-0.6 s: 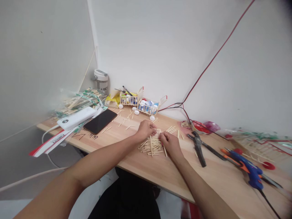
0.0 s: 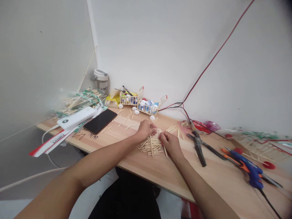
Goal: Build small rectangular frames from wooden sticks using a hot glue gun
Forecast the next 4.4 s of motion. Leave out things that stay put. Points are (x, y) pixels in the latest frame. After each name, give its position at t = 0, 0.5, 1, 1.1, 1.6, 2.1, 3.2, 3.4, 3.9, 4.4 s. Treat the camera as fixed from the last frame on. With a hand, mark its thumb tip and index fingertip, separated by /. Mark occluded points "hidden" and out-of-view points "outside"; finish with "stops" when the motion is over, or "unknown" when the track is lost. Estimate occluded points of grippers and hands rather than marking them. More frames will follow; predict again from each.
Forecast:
left hand: (156, 130)/(158, 130) (156, 130)/(157, 130) (156, 130)/(158, 130) (156, 130)/(158, 130) (156, 130)/(158, 130) (156, 130)/(158, 130) (157, 128)/(158, 129) (158, 121)/(159, 124) (155, 123)/(155, 126) (155, 126)/(155, 129)

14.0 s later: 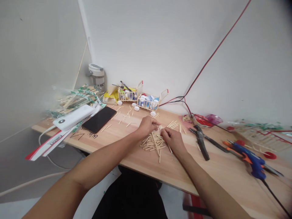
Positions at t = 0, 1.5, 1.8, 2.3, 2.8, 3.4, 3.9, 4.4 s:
U-shaped wooden stick frame: (160, 139) (158, 131) (164, 129) (177, 121) (167, 128) (167, 129) (167, 128) (165, 127)
pile of short wooden sticks: (153, 142) (153, 142) (153, 142) (156, 141) (140, 131) (140, 128) stops
left hand: (157, 128)/(160, 125) (156, 119)/(157, 119) (152, 110)/(155, 114) (168, 157)/(169, 139) (146, 138)/(154, 136) (148, 134)/(151, 133) (154, 126)/(157, 123) (159, 128)/(158, 126)
right hand: (163, 131)/(163, 138) (163, 128)/(162, 132) (169, 125)/(169, 130) (183, 119)/(181, 125) (172, 125)/(172, 131) (172, 127)/(171, 132) (172, 126)/(171, 130) (171, 125)/(170, 130)

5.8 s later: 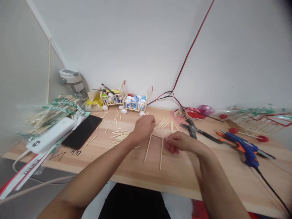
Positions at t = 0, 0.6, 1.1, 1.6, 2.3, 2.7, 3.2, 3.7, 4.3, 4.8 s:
single wooden stick: hidden hidden (150, 126) (148, 166) (147, 168) (151, 167) (149, 167) (151, 167) stops
left hand: (153, 124)/(155, 125) (158, 121)/(160, 119) (146, 130)/(149, 130) (144, 163)/(146, 166) (140, 166)/(142, 163) (145, 164)/(144, 168) (144, 167)/(144, 159) (143, 164)/(143, 166) (144, 163)/(144, 166) (144, 163)/(145, 164)
right hand: (163, 139)/(169, 150) (169, 129)/(172, 138) (161, 134)/(160, 134) (163, 131)/(162, 134) (170, 164)/(169, 165) (165, 167)/(166, 169) (165, 168)/(166, 170) (163, 171)/(164, 166) (162, 171)/(161, 168) (162, 169)/(161, 169)

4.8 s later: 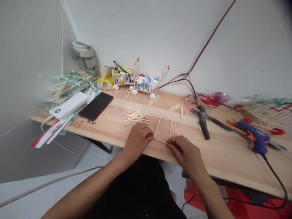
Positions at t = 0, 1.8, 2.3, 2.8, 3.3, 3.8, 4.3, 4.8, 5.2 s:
single wooden stick: (160, 141) (223, 146) (174, 103) (167, 103) (166, 101) (166, 104) (168, 97) (152, 131) (157, 135)
left hand: (153, 137)/(153, 138) (207, 139)/(216, 140) (168, 103)/(170, 108) (163, 102)/(166, 106) (168, 99)/(165, 99) (166, 103)/(166, 104) (161, 98)/(161, 102) (145, 131)/(146, 137) (150, 136)/(151, 139)
right hand: (169, 144)/(168, 144) (158, 154)/(153, 152) (180, 105)/(176, 104) (170, 105)/(168, 107) (168, 103)/(167, 105) (168, 106)/(166, 107) (175, 104)/(172, 105) (176, 110)/(171, 111) (169, 117)/(168, 118)

